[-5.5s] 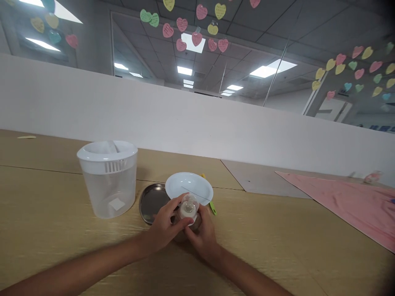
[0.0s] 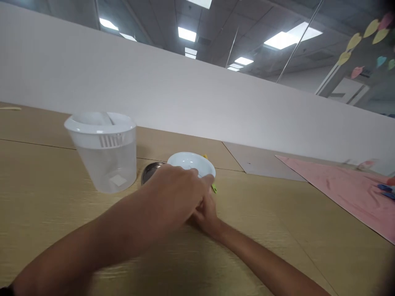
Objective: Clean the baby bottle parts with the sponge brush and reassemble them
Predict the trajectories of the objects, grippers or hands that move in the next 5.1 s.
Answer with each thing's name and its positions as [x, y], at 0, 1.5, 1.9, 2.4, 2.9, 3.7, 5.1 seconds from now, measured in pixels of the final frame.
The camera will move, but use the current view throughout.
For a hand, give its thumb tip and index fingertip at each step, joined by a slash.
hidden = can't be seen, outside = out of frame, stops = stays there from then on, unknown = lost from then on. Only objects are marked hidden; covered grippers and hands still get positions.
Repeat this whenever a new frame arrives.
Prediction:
white nipple collar with straw: hidden hidden [191, 186] [193, 184] [199, 172] [186, 157] [191, 163]
baby bottle with handles: hidden [183, 204] [189, 202] [188, 201] [187, 199] stops

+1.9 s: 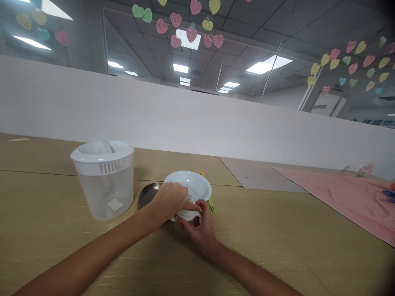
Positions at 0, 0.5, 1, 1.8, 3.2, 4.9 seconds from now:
white nipple collar with straw: [186, 206] [187, 203] [191, 191] [180, 177] [186, 183] [177, 194]
left hand: [200, 204]/[179, 204] [191, 208]/[192, 177] [195, 197]/[195, 167] [187, 177]/[181, 165] [191, 184]/[187, 183] [59, 100]/[64, 95]

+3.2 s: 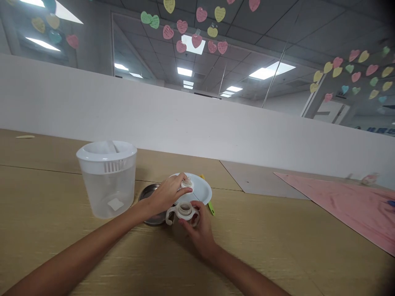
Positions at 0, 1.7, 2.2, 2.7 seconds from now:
white nipple collar with straw: [186, 185] [178, 196] stops
clear pitcher with white lid: [109, 179] [109, 179] [122, 181] [129, 182]
left hand: [192, 187]/[188, 185] [70, 101]/[75, 97] unknown

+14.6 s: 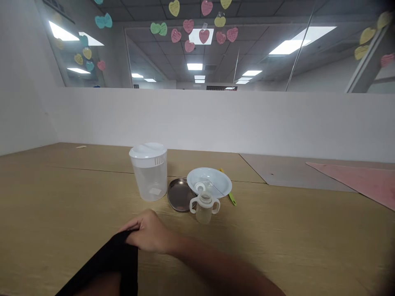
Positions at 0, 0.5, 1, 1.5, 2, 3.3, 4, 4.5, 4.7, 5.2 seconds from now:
right hand: [120, 244]/[108, 235] [116, 258]/[107, 251] [163, 218]/[162, 212] [216, 183]/[216, 180] [216, 183]/[216, 180] [228, 176]/[227, 179] [225, 196]/[222, 195] [222, 197]/[219, 197] [222, 197]/[218, 197] [224, 194]/[221, 197]

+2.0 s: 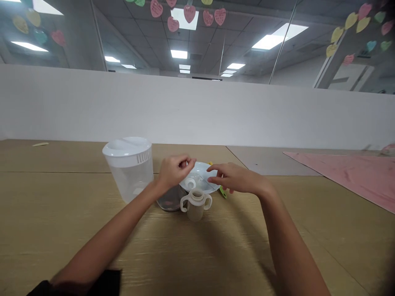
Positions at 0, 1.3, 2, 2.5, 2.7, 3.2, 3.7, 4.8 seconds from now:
yellow sponge brush with green handle: [222, 191] [222, 191] [222, 191] [222, 191] [222, 191] [222, 191] [222, 191] [228, 176]
left hand: [194, 161]/[186, 171] [168, 200]/[172, 198] [178, 197]/[181, 195] [188, 205]/[192, 194] [189, 206]/[191, 194] [181, 191]/[184, 186] [178, 180]/[182, 177] [199, 177]/[190, 188]
right hand: [208, 178]/[207, 174] [219, 170]/[217, 173] [215, 189]/[212, 189] [213, 191]/[209, 191] [213, 191]/[209, 190] [215, 188]/[212, 190] [227, 183]/[223, 183] [227, 187]/[229, 179]

